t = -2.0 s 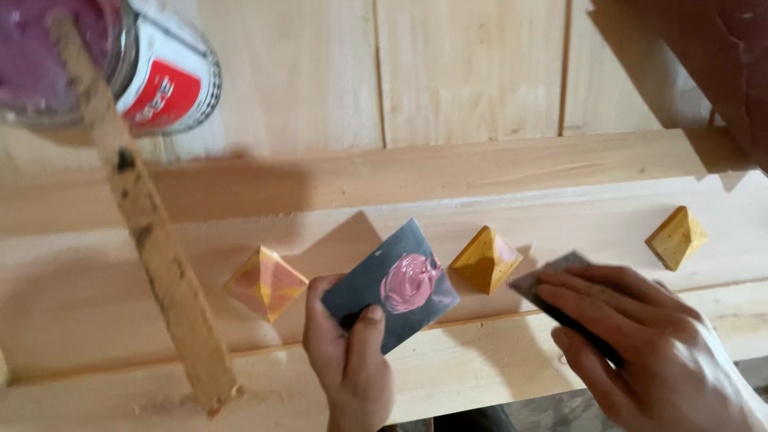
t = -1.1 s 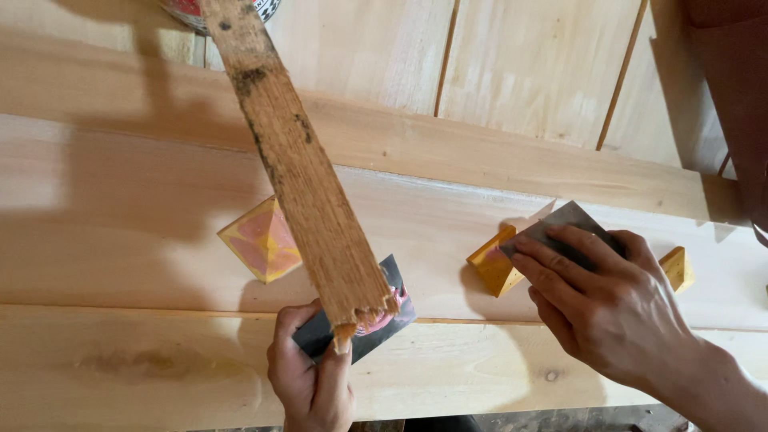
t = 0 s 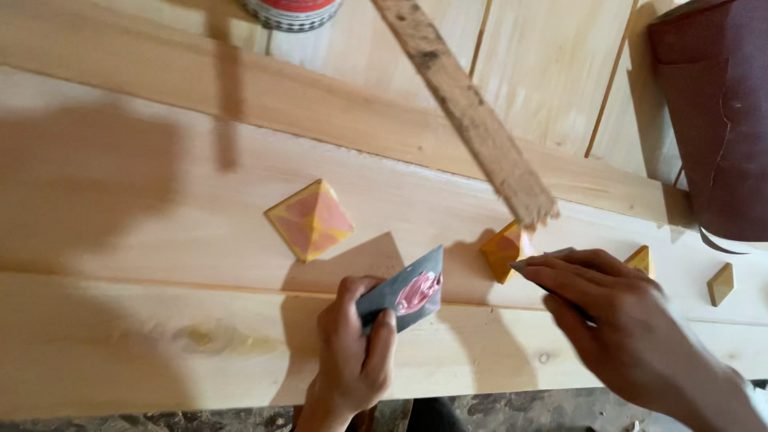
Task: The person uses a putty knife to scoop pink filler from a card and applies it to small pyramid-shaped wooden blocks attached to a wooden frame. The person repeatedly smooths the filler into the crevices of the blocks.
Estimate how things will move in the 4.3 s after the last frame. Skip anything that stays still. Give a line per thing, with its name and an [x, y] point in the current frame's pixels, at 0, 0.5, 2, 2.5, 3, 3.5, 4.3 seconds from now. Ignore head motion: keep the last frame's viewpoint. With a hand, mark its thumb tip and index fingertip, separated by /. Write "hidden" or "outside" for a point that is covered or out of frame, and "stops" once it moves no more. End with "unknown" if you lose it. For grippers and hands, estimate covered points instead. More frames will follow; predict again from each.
metal card with pink filler blob: [400, 295] [462, 311] [464, 391] [437, 337] [434, 340] [437, 331] [442, 334]
flat metal putty scraper: [557, 274] [531, 302] [548, 325] [543, 239] [531, 214] [530, 214] [565, 252]
left hand: [383, 309]/[383, 289] [446, 330]/[428, 305] [454, 402]/[444, 382] [435, 353]/[422, 344] [440, 357]/[419, 352] [444, 351]/[424, 346] [447, 355]/[428, 347]
right hand: [548, 301]/[528, 266] [545, 337]/[528, 297] [558, 353]/[525, 344] [572, 272]/[529, 263] [570, 249]/[529, 244] [568, 248]/[522, 245] [590, 270]/[542, 254]

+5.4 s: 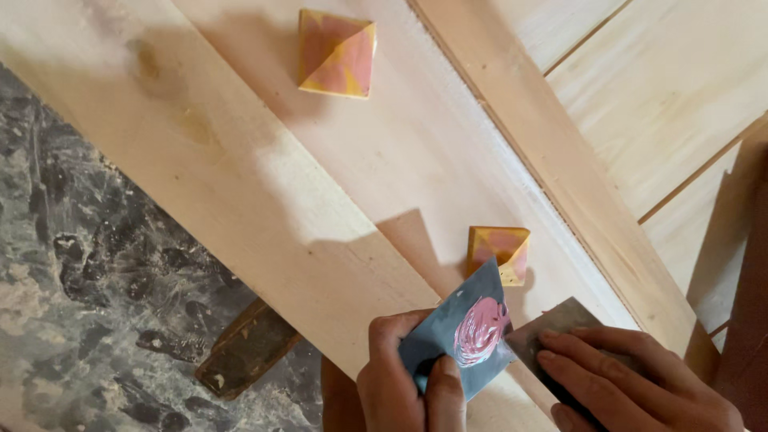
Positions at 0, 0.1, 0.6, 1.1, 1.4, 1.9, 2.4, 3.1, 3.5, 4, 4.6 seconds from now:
metal card with pink filler blob: [457, 337] [445, 333] [381, 302] [387, 303] [388, 302] [390, 303] [391, 306] stops
flat metal putty scraper: [572, 353] [562, 360] [552, 304] [562, 302] [545, 300] [559, 285] [547, 293] [581, 281] [579, 282] [554, 284] [547, 293]
left hand: [440, 362]/[429, 319] [426, 364]/[416, 321] [368, 332]/[349, 309] [372, 330]/[352, 305] [376, 331]/[356, 306] [379, 330]/[359, 306] [378, 334]/[361, 308] [379, 334]/[361, 305] [379, 335]/[358, 307] [379, 336]/[358, 305] [378, 339]/[360, 311]
right hand: [550, 394]/[548, 349] [548, 400]/[544, 351] [517, 325]/[527, 300] [533, 331]/[535, 299] [516, 327]/[517, 296] [531, 314]/[531, 293] [518, 327]/[517, 299] [554, 315]/[554, 298] [558, 321]/[549, 295] [527, 325]/[521, 291] [521, 329]/[518, 290]

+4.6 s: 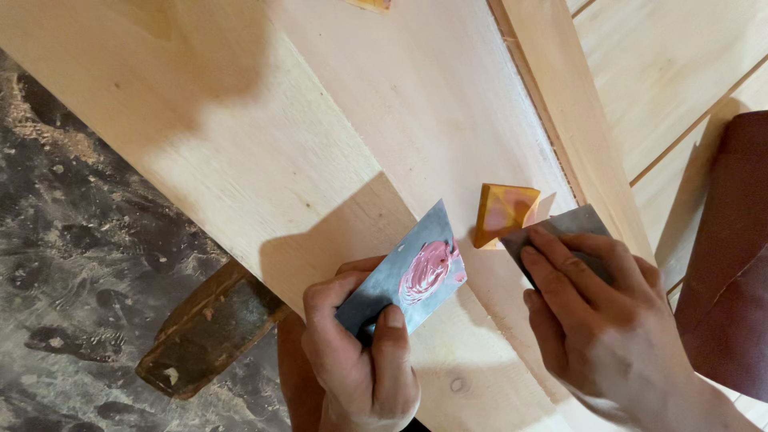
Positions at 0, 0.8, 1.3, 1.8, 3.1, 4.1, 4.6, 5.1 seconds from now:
metal card with pink filler blob: [404, 276] [474, 293] [576, 272] [608, 285] [480, 388] [466, 379] [454, 381] [469, 362]
flat metal putty scraper: [562, 253] [580, 351] [679, 373] [618, 370] [618, 377] [616, 396] [608, 394] outside
left hand: [388, 308]/[366, 277] [448, 310]/[437, 274] [546, 286]/[534, 225] [583, 295]/[596, 254] [465, 355]/[468, 348] [455, 345]/[451, 336] [440, 345]/[447, 338] [458, 337]/[464, 302]
right hand: [532, 293]/[531, 252] [575, 381]/[569, 316] [658, 406]/[685, 363] [599, 401]/[622, 362] [617, 395]/[615, 370] [611, 416]/[612, 386] [612, 416]/[606, 390] outside/[587, 417]

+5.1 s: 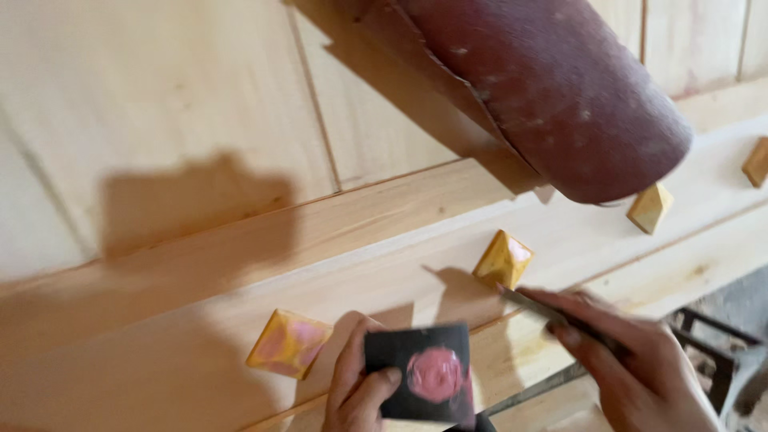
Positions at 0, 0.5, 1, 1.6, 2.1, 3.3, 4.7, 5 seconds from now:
metal card with pink filler blob: [419, 373] [441, 322] [481, 346] [447, 358] [425, 356] [425, 355] [427, 357] [429, 367]
flat metal putty scraper: [562, 319] [510, 303] [603, 271] [561, 280] [538, 244] [532, 256] [535, 252] [568, 253]
left hand: [391, 377]/[385, 322] [424, 349]/[399, 320] [468, 376]/[443, 350] [446, 387]/[419, 366] [420, 373]/[396, 362] [422, 370]/[399, 359] [424, 372]/[400, 360] [420, 382]/[403, 366]
right hand: [563, 337]/[541, 303] [553, 337]/[512, 293] [630, 272]/[581, 269] [601, 284]/[551, 278] [569, 248]/[512, 246] [554, 268]/[509, 267] [565, 261]/[507, 257] [588, 268]/[536, 242]

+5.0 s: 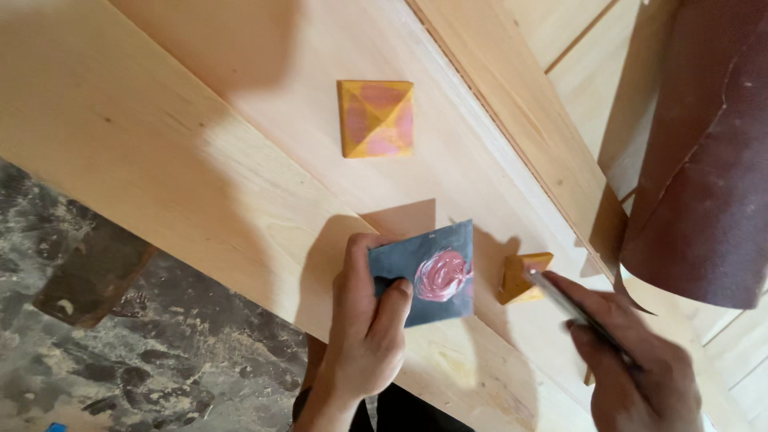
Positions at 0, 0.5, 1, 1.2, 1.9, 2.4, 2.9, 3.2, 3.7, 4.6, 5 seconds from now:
metal card with pink filler blob: [422, 275] [414, 281] [376, 271] [401, 284] [417, 319] [414, 323] [419, 330] stops
flat metal putty scraper: [580, 314] [499, 326] [535, 281] [534, 277] [638, 357] [568, 267] [565, 258] [570, 255] [565, 251] [563, 265] [566, 281]
left hand: [399, 280]/[399, 254] [390, 294]/[382, 258] [341, 287]/[341, 243] [368, 299]/[363, 253] [402, 347]/[380, 323] [408, 354]/[386, 331] [414, 353]/[391, 335] [417, 357]/[394, 336] [418, 355]/[393, 337] [417, 355]/[395, 335] [421, 352]/[400, 333]
right hand: [581, 339]/[564, 286] [505, 348]/[502, 291] [558, 303]/[528, 272] [556, 309]/[521, 274] [632, 389]/[619, 344] [559, 304]/[535, 276] [556, 301]/[532, 276] [560, 297]/[534, 273] [562, 297]/[536, 269] [544, 299]/[523, 277] [547, 326]/[533, 297]

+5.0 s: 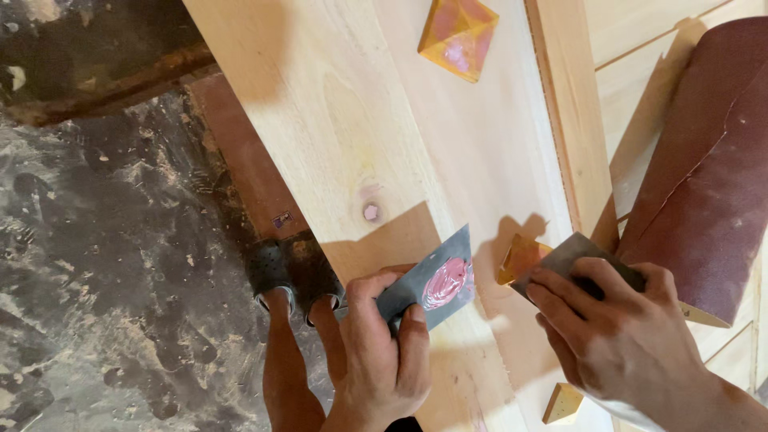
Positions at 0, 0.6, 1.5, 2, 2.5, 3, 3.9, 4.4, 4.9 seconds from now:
metal card with pink filler blob: [427, 284] [430, 289] [426, 279] [441, 300] [503, 308] [540, 228] [483, 243] [475, 193] [440, 219]
flat metal putty scraper: [574, 275] [576, 273] [585, 293] [517, 324] [549, 368] [431, 373] [491, 344] [551, 338] [539, 326]
left hand: [415, 309]/[398, 281] [413, 314]/[395, 282] [403, 302]/[375, 271] [414, 316]/[393, 276] [478, 312]/[461, 269] [508, 220]/[516, 182] [459, 233]/[471, 186] [465, 173]/[478, 140] [443, 184]/[451, 167]
right hand: [543, 323]/[536, 287] [549, 315]/[539, 282] [580, 329]/[568, 277] [522, 355]/[519, 302] [567, 387]/[534, 343] [490, 394]/[460, 375] [480, 375]/[501, 335] [509, 345]/[545, 322] [501, 321]/[528, 303]

